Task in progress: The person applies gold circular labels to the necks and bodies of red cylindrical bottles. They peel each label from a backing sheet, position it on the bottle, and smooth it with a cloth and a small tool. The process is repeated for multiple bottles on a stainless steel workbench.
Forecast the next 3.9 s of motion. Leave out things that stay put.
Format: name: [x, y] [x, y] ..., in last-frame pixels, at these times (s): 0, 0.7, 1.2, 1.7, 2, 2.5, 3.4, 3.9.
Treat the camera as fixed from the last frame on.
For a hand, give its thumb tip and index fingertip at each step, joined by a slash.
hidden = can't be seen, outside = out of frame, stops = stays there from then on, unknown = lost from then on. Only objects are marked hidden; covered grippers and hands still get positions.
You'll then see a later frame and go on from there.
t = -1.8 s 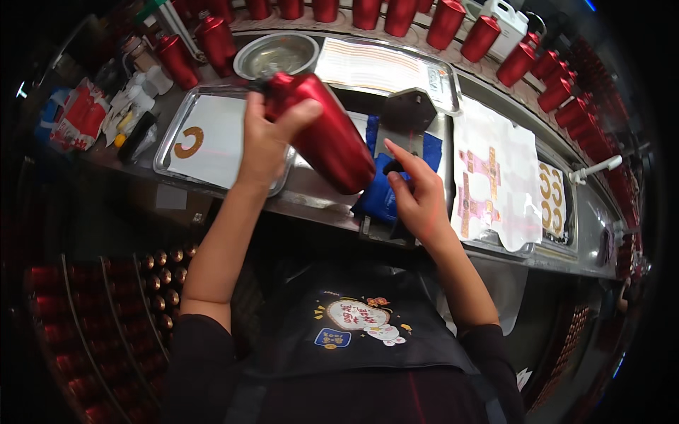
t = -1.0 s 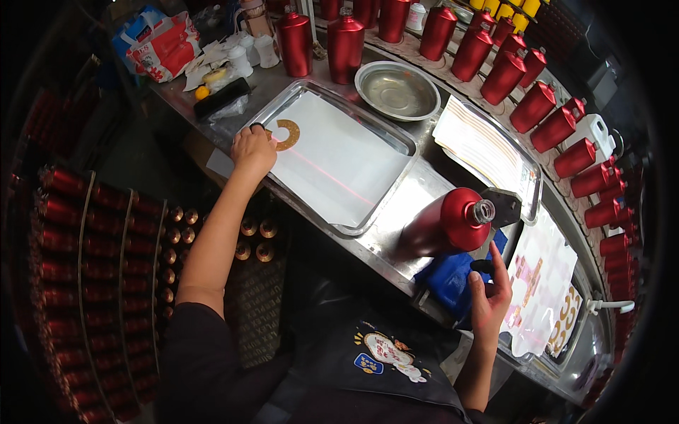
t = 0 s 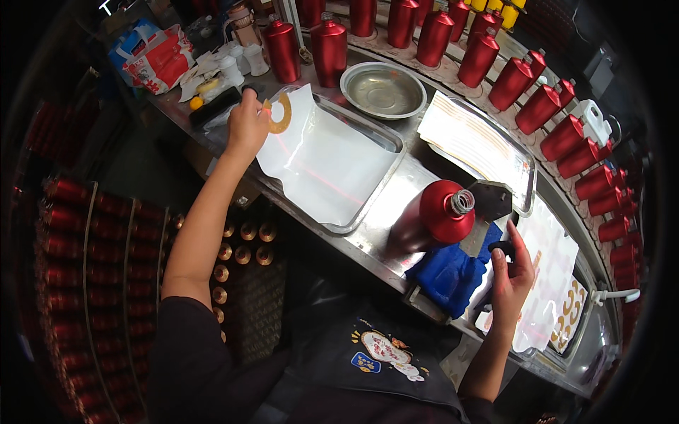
gold ring-shaped label: [281, 114] [374, 2] [361, 48] [448, 135] [539, 187] [447, 276] [443, 227] [443, 228]
white backing sheet: [324, 159] [395, 69] [564, 269] hidden hidden hidden hidden hidden
dark blue scraper card: hidden [434, 113] [589, 336] [473, 410] [491, 375] [448, 334] [470, 265] hidden
left hand: [267, 111]/[256, 103] outside [337, 10]/[336, 4] [399, 76]/[386, 62] [561, 193]/[558, 148] [444, 270]/[435, 219] [411, 212]/[396, 175] [439, 224]/[439, 180]
right hand: [495, 248]/[511, 220] [418, 60]/[414, 58] [607, 320]/[601, 321] [491, 406]/[486, 408] [520, 341]/[521, 324] [467, 282]/[471, 248] [498, 207]/[496, 174] [466, 221]/[500, 183]

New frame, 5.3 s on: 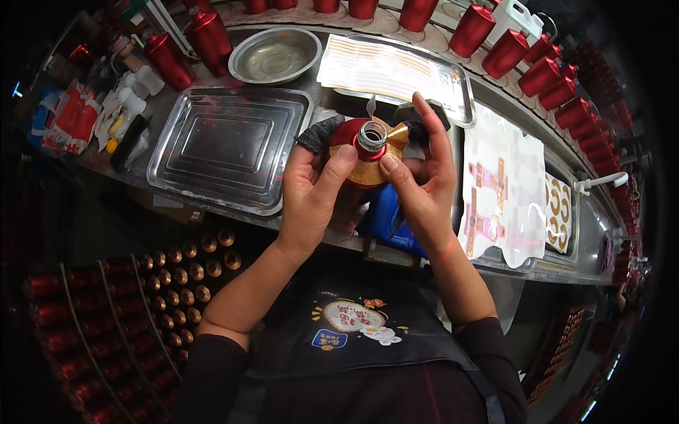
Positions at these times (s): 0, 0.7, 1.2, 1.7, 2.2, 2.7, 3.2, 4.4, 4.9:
red metallic bottle: [359, 161] [359, 162] [360, 160] [359, 160] [357, 156] [360, 163] [354, 163] [352, 173] [343, 181]
gold ring-shaped label: [368, 170] [369, 171] [369, 170] [366, 171] [359, 164] [361, 164] [355, 167] [360, 179] [352, 186]
left hand: [350, 150]/[344, 121] [355, 162]/[343, 123] [361, 161]/[348, 125] [357, 205]/[338, 155] [375, 208]/[362, 172] [378, 193]/[338, 144] [368, 207]/[352, 125] [354, 183]/[364, 133] [356, 189]/[361, 137]
right hand: [385, 160]/[420, 103] [392, 158]/[416, 101] [382, 160]/[412, 103] [379, 165]/[411, 106] [391, 148]/[412, 101] [384, 141]/[399, 90] [385, 151]/[405, 94] [380, 163]/[403, 109] [372, 177]/[373, 151]

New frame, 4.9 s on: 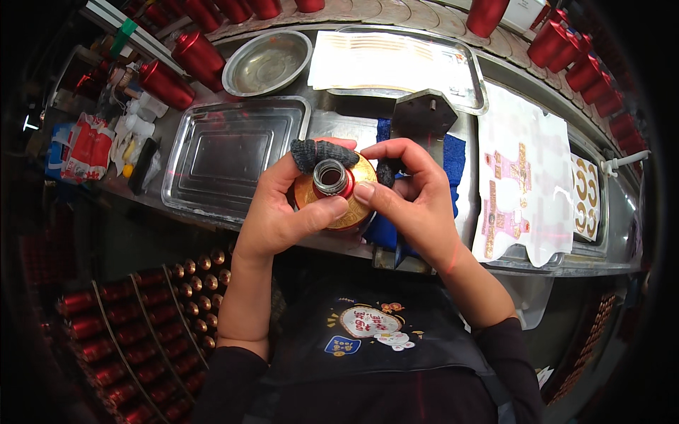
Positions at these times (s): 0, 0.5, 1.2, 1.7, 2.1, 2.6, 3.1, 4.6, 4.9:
red metallic bottle: [335, 194] [337, 194] [336, 191] [341, 192] [340, 192] [359, 185] [360, 183] [358, 176] [359, 184]
gold ring-shaped label: [342, 200] [346, 196] [344, 193] [340, 196] [339, 199] [366, 185] [365, 180] [361, 174] [360, 183]
dark blue scraper card: [400, 250] [404, 235] [408, 224] [419, 172] [408, 195] [366, 233] [371, 211] [384, 234] [415, 152]
left hand: [343, 206]/[347, 146] [349, 204]/[348, 147] [344, 204]/[342, 145] [342, 221]/[335, 149] [345, 227]/[338, 151] [378, 219]/[340, 150] [382, 213]/[345, 143] [394, 203]/[323, 152] [375, 223]/[339, 143]
right hand: [363, 188]/[364, 158] [367, 172]/[365, 152] [392, 162]/[381, 148] [400, 174]/[410, 153] [408, 169]/[421, 148] [377, 241]/[361, 233] [382, 221]/[362, 214] [382, 227]/[384, 212] [401, 144]/[407, 128]

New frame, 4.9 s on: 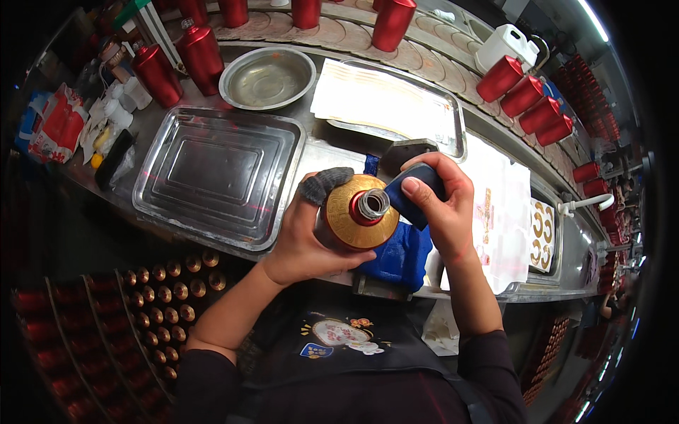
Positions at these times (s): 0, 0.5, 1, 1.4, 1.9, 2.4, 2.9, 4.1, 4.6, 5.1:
red metallic bottle: [354, 216] [354, 223] [352, 224] [358, 222] [355, 210] [413, 242] [410, 225] stops
gold ring-shaped label: [358, 215] [362, 222] [358, 224] [362, 223] [359, 212] [428, 186] [420, 169] [420, 169] hidden hidden
dark blue scraper card: [414, 194] [388, 158] [411, 182] [415, 188] [390, 267] [423, 284] [443, 294] [510, 190] [430, 334] [431, 328]
thin gold strip label: hidden hidden hidden hidden hidden hidden hidden [490, 142] [398, 286] [399, 279]
left hand: [366, 254]/[346, 177] [368, 272]/[348, 178] [367, 268]/[350, 176] [377, 255]/[350, 188] [371, 243]/[345, 172] [446, 219]/[403, 187] [376, 132]/[342, 125] [497, 121]/[492, 98] [375, 284]/[364, 262] [385, 273]/[389, 223]
right hand: [404, 186]/[408, 172] [373, 161]/[375, 146] [393, 164]/[398, 154] [407, 195]/[413, 180] [396, 269]/[396, 254] [414, 281]/[438, 235] [434, 254]/[439, 222] [490, 142]/[488, 142] [421, 289]/[425, 295] [427, 284]/[429, 290]

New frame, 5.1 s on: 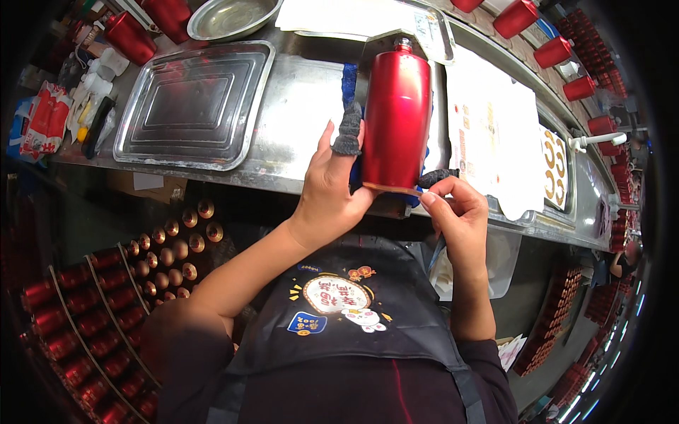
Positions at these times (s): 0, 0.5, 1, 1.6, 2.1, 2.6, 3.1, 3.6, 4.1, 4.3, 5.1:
dark blue scraper card: [436, 252] [449, 259] [441, 250] [445, 255] [441, 248] [440, 246] [443, 248] [437, 244] [431, 241] [428, 242] [438, 248]
thin gold strip label: [390, 190] [408, 193] [399, 188] [405, 190] [397, 189] [397, 189] [402, 189] [399, 187] [402, 186] [397, 187] [393, 188]
left hand: [374, 186]/[367, 119] [386, 190]/[355, 113] [378, 179]/[349, 110] [388, 180]/[360, 120] [372, 177]/[349, 119] [373, 181]/[350, 119] [376, 180]/[352, 118] [361, 209]/[370, 186] [371, 209]/[374, 190] [379, 204]/[399, 191] [351, 206]/[360, 180]
right hand: [425, 195]/[429, 204] [442, 198]/[442, 210] [433, 192]/[433, 203] [438, 196]/[439, 206] [432, 191]/[434, 204] [431, 193]/[433, 202] [436, 195]/[437, 205] [431, 188]/[432, 199] [425, 186]/[426, 195] [420, 186]/[422, 195] [428, 194]/[433, 202]

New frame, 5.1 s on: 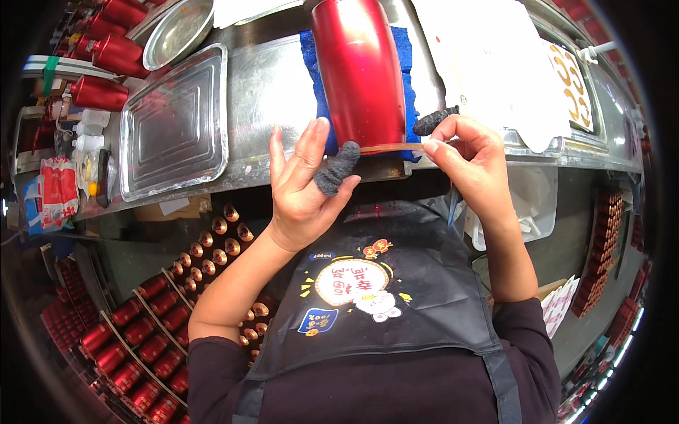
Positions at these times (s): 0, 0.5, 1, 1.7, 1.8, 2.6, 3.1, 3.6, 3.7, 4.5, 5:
dark blue scraper card: [453, 206] [440, 199] [452, 204] [445, 209] [452, 211] [451, 218] [448, 205] [441, 210] [446, 218] [438, 202] [440, 208]
thin gold strip label: [386, 148] [385, 148] [383, 150] [371, 152] [377, 151] [372, 154] [383, 149] [368, 152] [368, 155] [376, 149] [374, 151]
left hand: [348, 179]/[347, 149] [381, 152]/[380, 105] [349, 181]/[346, 153] [352, 172]/[336, 128] [349, 183]/[337, 148] [343, 181]/[327, 145] [353, 169]/[357, 146] [346, 174]/[322, 130] [343, 185]/[325, 147] [370, 150]/[360, 99] [346, 179]/[342, 153]
right hand: [426, 145]/[435, 153] [409, 146]/[415, 149] [422, 147]/[431, 153] [413, 153]/[421, 157] [419, 152]/[427, 157] [418, 160]/[426, 164] [418, 147]/[425, 151] [408, 153]/[416, 157] [412, 155]/[420, 160] [405, 145]/[407, 148] [408, 147]/[415, 154]

